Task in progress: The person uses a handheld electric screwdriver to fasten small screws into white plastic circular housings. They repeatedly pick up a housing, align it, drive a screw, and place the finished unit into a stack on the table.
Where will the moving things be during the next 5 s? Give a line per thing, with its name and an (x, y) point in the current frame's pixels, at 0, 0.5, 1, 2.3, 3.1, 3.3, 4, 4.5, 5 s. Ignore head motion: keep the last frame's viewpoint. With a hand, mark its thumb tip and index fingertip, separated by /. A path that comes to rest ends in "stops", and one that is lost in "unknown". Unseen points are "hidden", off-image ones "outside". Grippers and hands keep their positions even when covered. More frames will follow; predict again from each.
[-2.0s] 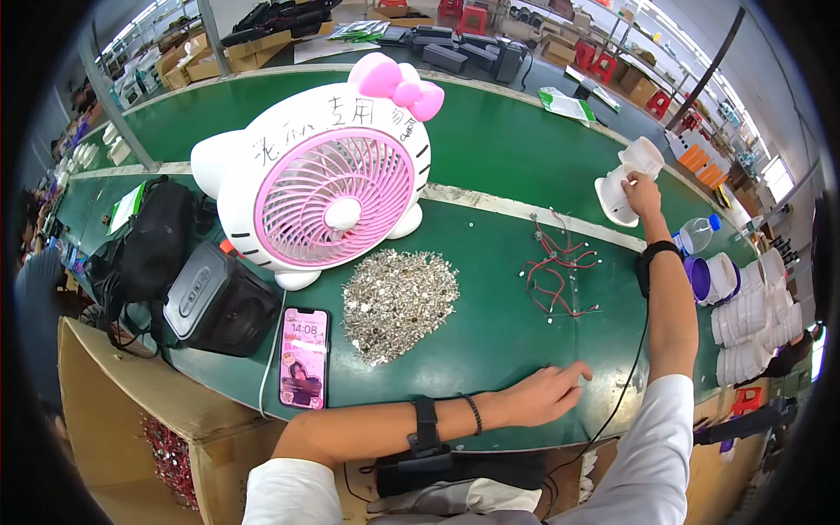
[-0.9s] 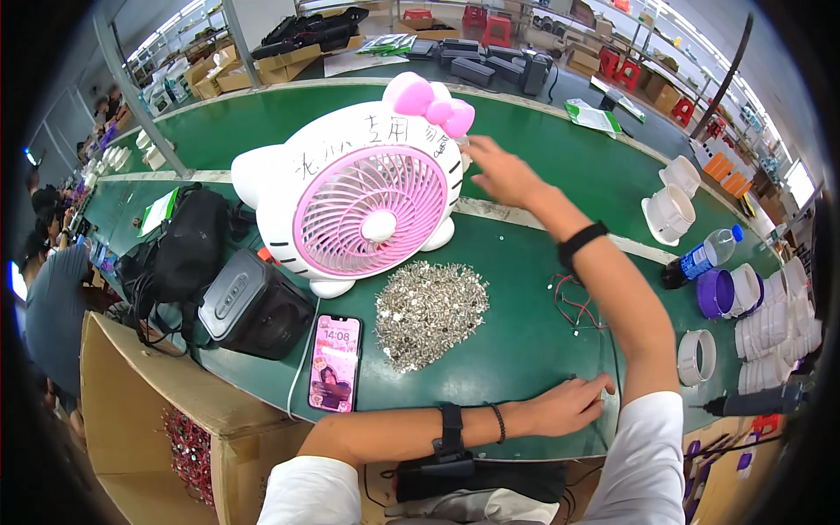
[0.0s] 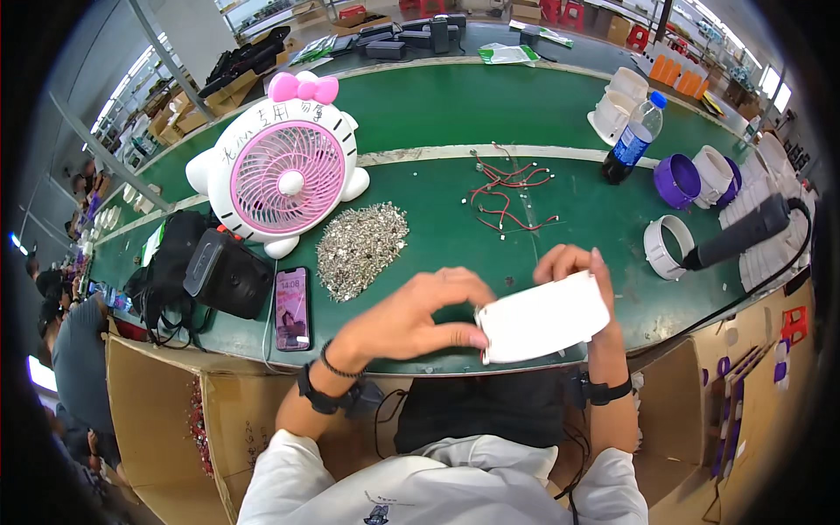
dark electric screwdriver: (738, 236) (738, 236) (636, 269) (599, 299) (625, 299) (606, 290) (600, 292) (627, 287) (700, 212)
white plastic ring housing: (542, 319) (490, 291) (489, 291) (492, 292) (485, 287) (481, 289) (481, 289) (487, 288) (480, 293)
red wire with connector: (461, 206) (467, 288) (466, 288) (469, 288) (468, 284) (466, 287) (467, 287) (469, 288) (460, 310)
left hand: (481, 351)/(495, 310) (506, 337)/(511, 321) (509, 339)/(514, 319) (514, 343)/(519, 318) (508, 336)/(509, 325) (493, 324)/(494, 313) (486, 328)/(498, 313) (498, 335)/(503, 319) (430, 294)/(427, 259)
right hand: (596, 244)/(557, 278) (681, 256)/(717, 235) (619, 255)/(609, 251) (570, 327)/(564, 296) (627, 301)/(581, 286) (570, 295)/(539, 290) (540, 288)/(520, 291) (603, 271)/(555, 278) (543, 306)/(569, 252)

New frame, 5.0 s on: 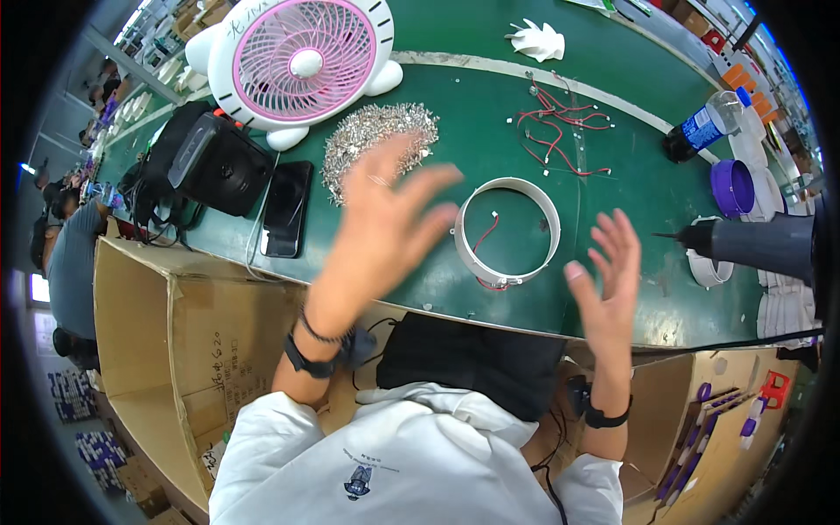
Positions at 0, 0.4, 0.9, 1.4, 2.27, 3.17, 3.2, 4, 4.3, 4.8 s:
white plastic ring housing: (507, 231) (527, 234) (582, 313) (690, 415) (720, 249) stops
white plastic fan blade: (537, 41) (537, 41) (537, 41) (556, 54) (571, 339) hidden hidden hidden hidden hidden
red wire with connector: (478, 245) (510, 238) (569, 244) hidden hidden hidden hidden hidden hidden hidden
left hand: (446, 218)/(450, 175) (510, 301)/(532, 286) (564, 174)/(578, 158) (572, 61)/(566, 38) (604, 357)/(612, 327) (540, 148)/(551, 165) (519, 116)/(533, 132) (504, 131)/(518, 138) stops
right hand: (573, 267)/(616, 213) (537, 292)/(558, 278) (574, 379)/(600, 364) (664, 451)/(676, 448) (699, 419)/(705, 415) (576, 255)/(576, 237) (569, 208)/(564, 195) (544, 165)/(555, 127) (542, 169)/(553, 131) (549, 157)/(559, 128)

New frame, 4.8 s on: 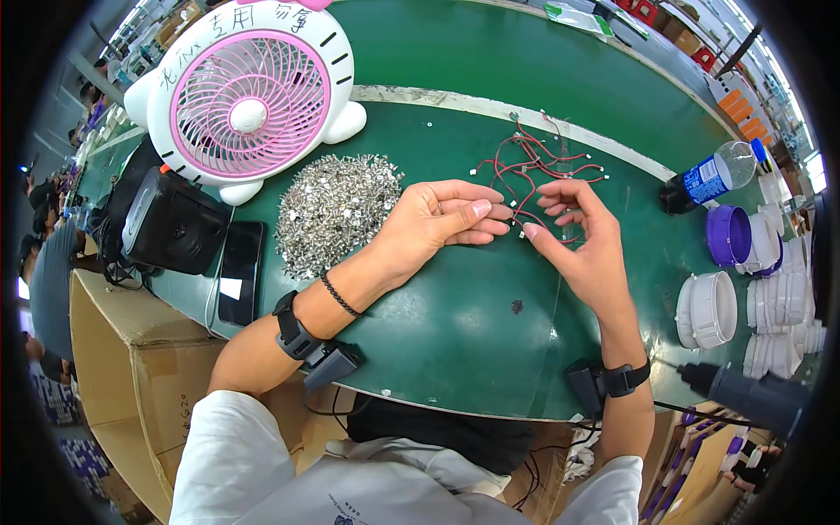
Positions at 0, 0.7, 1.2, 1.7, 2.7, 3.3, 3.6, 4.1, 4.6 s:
left hand: (485, 203)/(498, 199) (454, 126)/(575, 164) (385, 134)/(507, 133) (461, 123)/(522, 138) (490, 192)/(518, 196) (480, 184)/(520, 199) (476, 181)/(520, 195) (496, 198)/(521, 201) (505, 212)/(513, 218)
right hand: (532, 229)/(547, 193) (571, 177)/(592, 105) (652, 174)/(674, 108) (675, 144)/(592, 119) (678, 194)/(569, 162) (674, 194)/(568, 172) (668, 194)/(566, 172) (647, 193)/(559, 179) (597, 208)/(586, 198)

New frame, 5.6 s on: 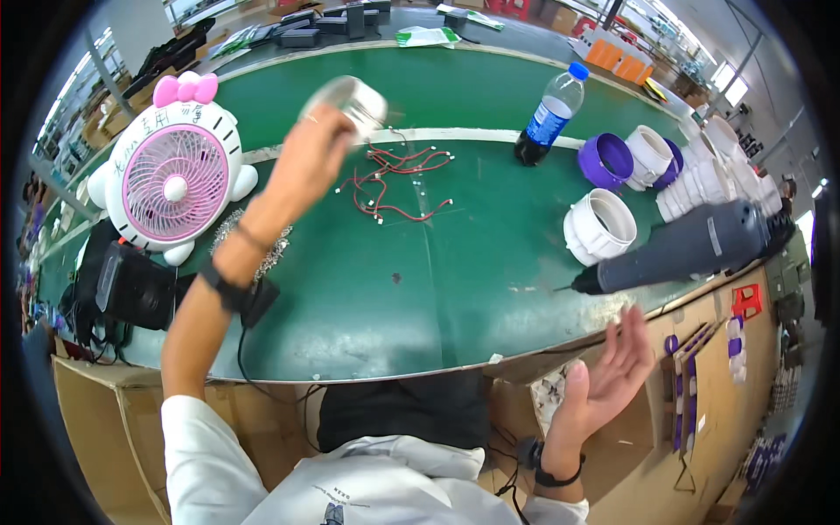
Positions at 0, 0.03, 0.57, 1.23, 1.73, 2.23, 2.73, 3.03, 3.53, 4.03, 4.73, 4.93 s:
dark electric screwdriver: (682, 247) (682, 247) (663, 243) (632, 271) (579, 296) (573, 320) (614, 315) (559, 308) (543, 314) (553, 317) (694, 247) (694, 247)
white plastic ring housing: (346, 112) (368, 132) (419, 293) (408, 288) (409, 287) (411, 287) (406, 288) (409, 289) (415, 288) stops
red wire with connector: (396, 134) (400, 141) (464, 304) hidden hidden hidden hidden hidden hidden hidden (469, 312) (463, 317)
left hand: (342, 145)/(344, 134) (362, 165)/(366, 154) (416, 350)/(431, 319) (449, 335)/(446, 322) (447, 343)/(448, 324) (447, 343)/(450, 321) (444, 337)/(442, 325) (417, 333)/(424, 320) (413, 336)/(428, 326) (430, 340)/(432, 325) (308, 275)/(299, 246) (420, 345)/(432, 321)
right hand: (575, 360)/(645, 325) (580, 352)/(656, 315) (701, 266)/(666, 194) (544, 281)/(566, 252) (480, 287)/(499, 268) (458, 306)/(484, 287) (569, 293)/(574, 263) (468, 293)/(478, 273) (444, 293)/(464, 275) (452, 298)/(509, 267) (493, 283)/(530, 241) (468, 295)/(513, 238)

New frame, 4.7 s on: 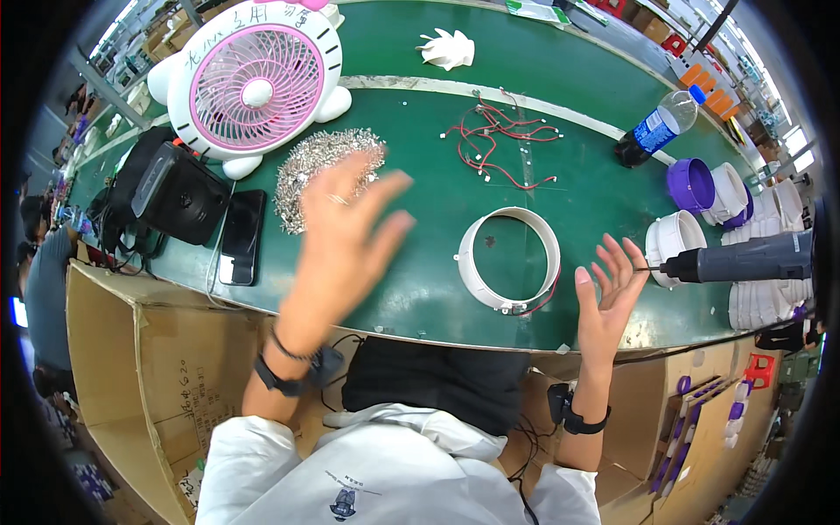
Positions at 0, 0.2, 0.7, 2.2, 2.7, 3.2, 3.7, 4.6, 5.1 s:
white plastic ring housing: (509, 260) (505, 254) (522, 254) (562, 262) (563, 272) (586, 181) outside outside outside
white plastic fan blade: (448, 50) (448, 50) (448, 50) (659, 370) hidden hidden hidden hidden hidden
red wire with connector: (549, 295) (542, 298) (517, 337) hidden hidden hidden hidden hidden hidden
left hand: (397, 218)/(397, 183) (500, 319)/(522, 296) (510, 307)/(533, 286) (596, 354)/(612, 301) (571, 377)/(586, 365) (552, 229)/(563, 208) outside (433, 6)/(431, 1) (453, 9)/(451, 5)
right hand: (582, 272)/(623, 240) (554, 278)/(608, 231) (539, 292)/(550, 278) (557, 306)/(579, 298) (562, 307)/(583, 295) (613, 299)/(636, 282) (584, 299)/(601, 283) (587, 292)/(605, 281) (587, 293)/(605, 281)

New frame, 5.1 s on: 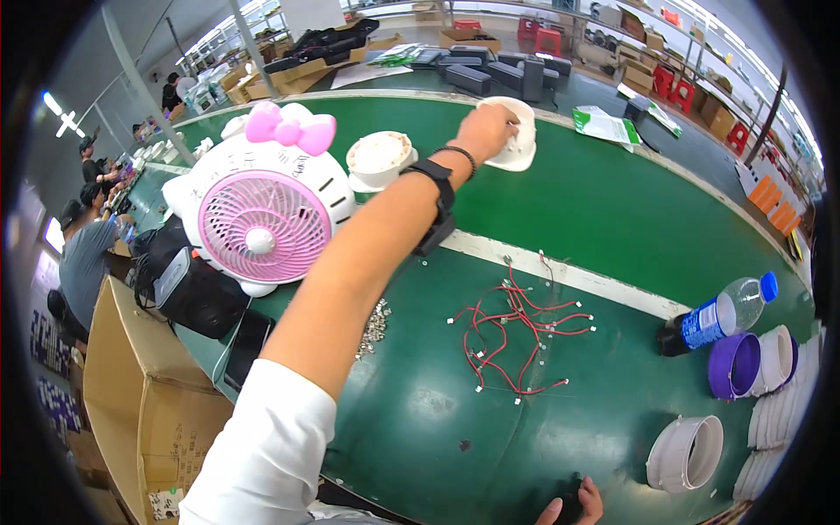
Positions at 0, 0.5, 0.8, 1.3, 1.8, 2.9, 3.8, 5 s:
white plastic ring housing: (692, 454) (692, 454) (692, 454) (713, 447) (487, 149) (480, 163) (506, 173) (569, 204)
white plastic ring housing: (668, 454) (668, 454) (668, 454) (668, 454) (668, 454) (668, 454) (668, 454) (640, 433)
white plastic ring housing: (505, 123) (545, 142) stops
left hand: (515, 130)/(514, 124) (447, 116)/(433, 100) (634, 348)/(637, 336) (678, 464)/(682, 462) (491, 176)/(499, 167) (496, 163)/(499, 153) (513, 162)/(509, 138) (603, 472)/(626, 458)

